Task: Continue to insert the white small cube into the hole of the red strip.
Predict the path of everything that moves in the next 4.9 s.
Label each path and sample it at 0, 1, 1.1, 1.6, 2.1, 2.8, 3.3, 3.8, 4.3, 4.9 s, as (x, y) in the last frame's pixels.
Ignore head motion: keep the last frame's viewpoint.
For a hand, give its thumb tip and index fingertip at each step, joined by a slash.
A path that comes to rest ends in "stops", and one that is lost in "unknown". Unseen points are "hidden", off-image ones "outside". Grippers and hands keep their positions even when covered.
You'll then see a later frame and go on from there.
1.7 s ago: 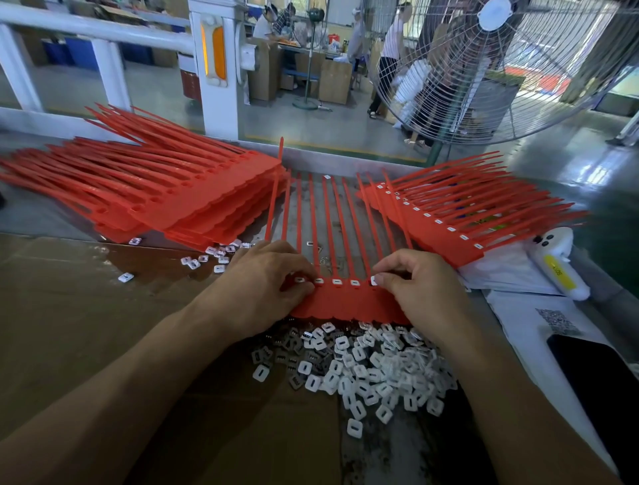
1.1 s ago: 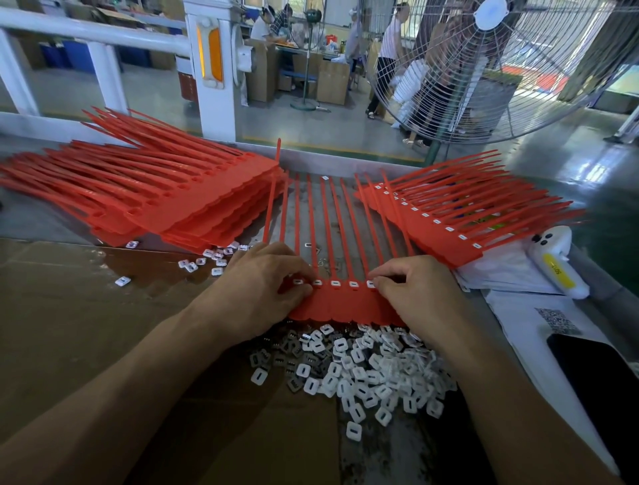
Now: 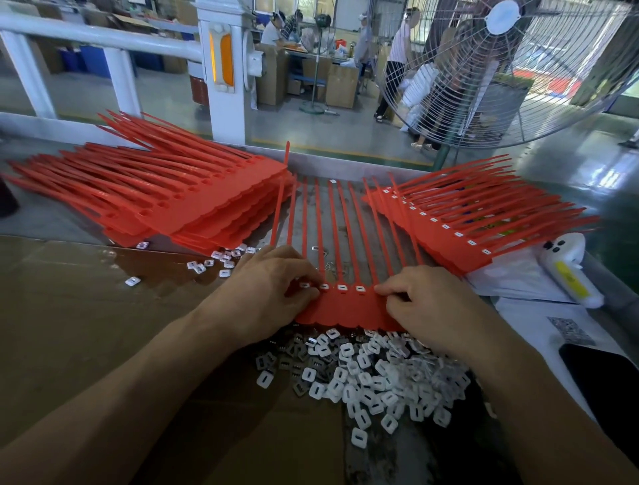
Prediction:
small white square insert: hidden hidden hidden (375, 339) (384, 291) (401, 280) (396, 291) stops
right hand: (390, 294)/(381, 303) (372, 347)/(376, 345) (371, 348)/(375, 343) (365, 359)/(364, 341) (384, 293)/(384, 287) (402, 271)/(403, 279) (399, 278)/(396, 282) (410, 288)/(394, 288) (399, 289)/(400, 299) (382, 329)/(382, 331)

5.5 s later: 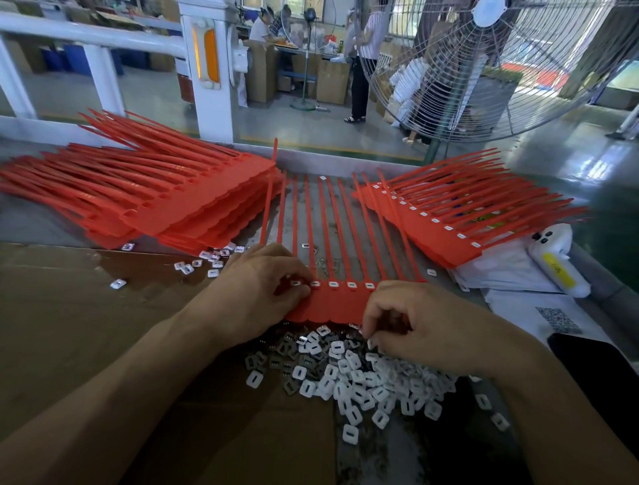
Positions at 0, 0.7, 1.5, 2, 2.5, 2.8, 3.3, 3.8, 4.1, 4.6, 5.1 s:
small white square insert: (371, 343) (408, 270) (406, 284) stops
small white square insert: hidden hidden hidden hidden hidden hidden hidden (330, 350) (332, 323) (361, 284) (412, 260)
right hand: (374, 337)/(367, 338) (412, 268)/(398, 264) (408, 274)/(406, 281) (407, 274)/(404, 279) (418, 285)/(402, 294) (419, 289)/(411, 300) (336, 347)/(327, 332) (332, 349)/(328, 346) (336, 322)/(333, 320) (354, 288)/(348, 279) (415, 248)/(413, 258)

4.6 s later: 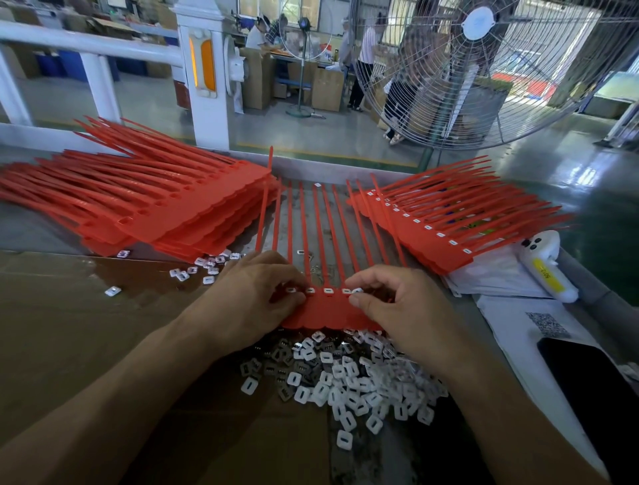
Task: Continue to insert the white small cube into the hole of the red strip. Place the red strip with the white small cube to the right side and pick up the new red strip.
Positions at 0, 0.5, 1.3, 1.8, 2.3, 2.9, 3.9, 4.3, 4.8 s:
red plastic seal strip: (336, 299) (338, 300) (338, 301) (338, 300) (338, 302) (343, 293) (377, 257) (421, 233) (434, 215)
small white square insert: (364, 292) (364, 292) (364, 292) (364, 292) (364, 292) (369, 277) (407, 244) (444, 235) (460, 218)
small white square insert: (382, 292) (382, 292) (382, 292) (382, 292) (382, 292) (388, 272) (426, 244) (462, 243) (477, 227)
small white square insert: (399, 292) (399, 292) (399, 292) (399, 292) (399, 292) (406, 266) (446, 244) (480, 251) (493, 238)
small white square insert: (356, 291) (406, 267) (415, 291) (414, 292) (416, 289) (425, 258) (468, 241) (500, 254) (511, 247)
left hand: (304, 292)/(312, 281) (305, 292)/(313, 281) (305, 293)/(312, 282) (305, 295)/(313, 282) (308, 299)/(313, 282) (311, 297)/(315, 275) (319, 288)/(321, 237) (313, 292)/(322, 250) (315, 293)/(323, 264)
right hand: (349, 295)/(344, 286) (409, 255)/(407, 265) (413, 279)/(416, 289) (415, 280)/(415, 286) (415, 273)/(416, 280) (405, 262)/(400, 261) (446, 243)/(442, 240) (481, 246)/(481, 240) (492, 245)/(501, 231)

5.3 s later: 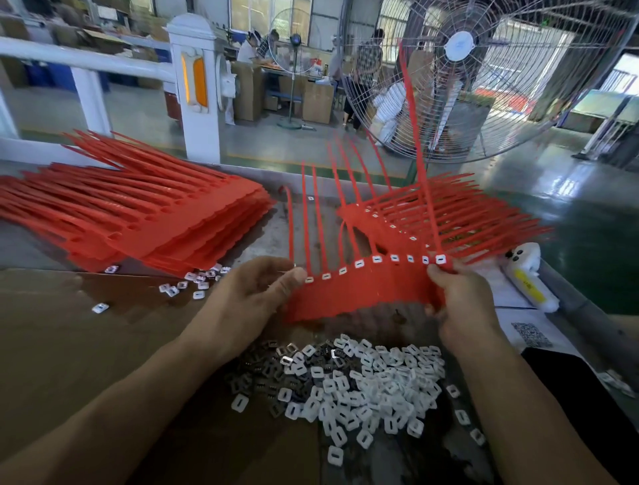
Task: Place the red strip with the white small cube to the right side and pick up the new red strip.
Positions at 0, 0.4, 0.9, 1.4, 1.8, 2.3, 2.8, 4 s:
red plastic seal strip: (368, 272) (374, 258) (374, 258) (365, 266) (384, 250) (424, 231) (425, 234) (418, 231)
small white square insert: (394, 258) (404, 243) (400, 249) (390, 256) (410, 245) (438, 236) (447, 243) (418, 234)
small white square insert: (410, 259) (417, 246) (413, 253) (405, 259) (426, 251) (450, 243) (460, 251) (428, 242)
small white square insert: (425, 260) (427, 250) (421, 259) (419, 263) (442, 257) (463, 250) (475, 259) (438, 250)
small white square insert: (440, 259) (440, 252) (434, 260) (435, 265) (457, 260) (478, 258) (490, 266) (449, 259)
left hand: (302, 272)/(303, 267) (299, 280)/(282, 245) (281, 265)/(294, 246) (277, 263)/(287, 249) (299, 276)/(283, 217) (300, 275)/(305, 249) (286, 270)/(291, 251) (202, 226)/(209, 224)
right hand: (423, 267)/(422, 254) (421, 261)/(423, 249) (414, 266)/(414, 256) (416, 272)/(417, 261) (440, 262)/(438, 253) (463, 257)/(444, 250) (484, 271)/(464, 272) (412, 256)/(402, 281)

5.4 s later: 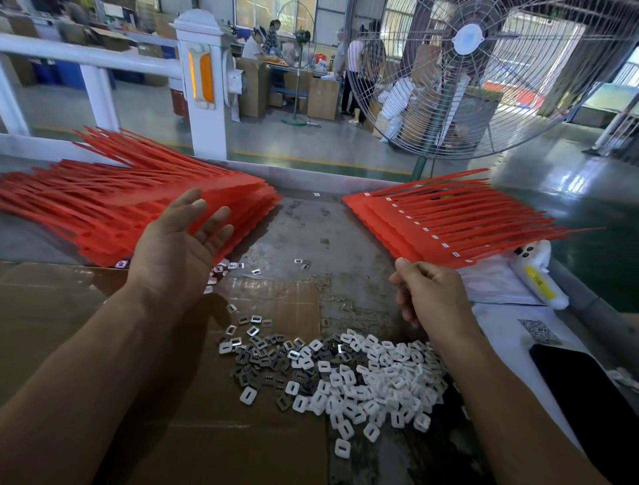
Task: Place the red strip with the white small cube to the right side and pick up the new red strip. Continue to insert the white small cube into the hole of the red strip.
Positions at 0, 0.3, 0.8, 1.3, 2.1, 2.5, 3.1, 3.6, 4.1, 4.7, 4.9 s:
red plastic seal strip: (178, 197) (179, 195) (277, 169) (328, 183) (336, 230) (331, 275) (341, 230) (340, 284) (346, 280) (348, 290) (347, 291)
left hand: (205, 205)/(205, 189) (191, 191)/(194, 186) (303, 204)/(313, 172) (326, 224)/(370, 204) (259, 237)/(237, 191) (273, 267)/(275, 222) (262, 241)/(249, 192) (270, 283)/(271, 257) (262, 290)/(258, 272) (269, 288)/(266, 272) (270, 279)/(267, 267)
right hand: (400, 260)/(391, 284) (399, 260)/(390, 285) (377, 243)/(353, 276) (377, 257)/(364, 259) (413, 250)/(418, 243) (406, 266)/(408, 256) (422, 248)/(423, 242) (414, 285)/(420, 300) (302, 331)/(304, 320) (269, 350)/(268, 344) (271, 338)/(271, 340)

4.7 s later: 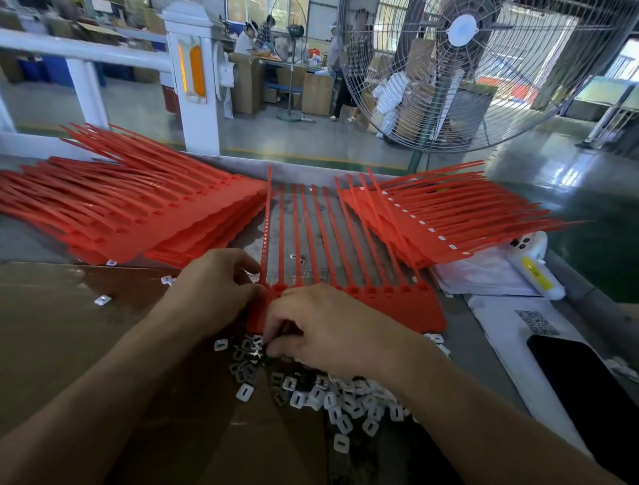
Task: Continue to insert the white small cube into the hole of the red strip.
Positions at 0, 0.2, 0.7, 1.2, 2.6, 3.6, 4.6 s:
red plastic seal strip: (344, 285) (343, 286) (346, 282) (346, 282) (315, 301) (310, 309) (310, 309)
small metal clip: hidden hidden hidden (311, 268) (260, 288) hidden hidden
left hand: (264, 285)/(261, 269) (265, 275)/(262, 263) (276, 265)/(282, 263) (304, 276)/(308, 265) (258, 287)/(260, 283) (302, 289)/(310, 275) (304, 279)/(307, 272)
right hand: (265, 346)/(264, 340) (267, 334)/(266, 336) (276, 328)/(276, 323) (315, 272)/(306, 263) (316, 278)/(312, 274) (316, 276)/(308, 267) (312, 268)/(303, 281)

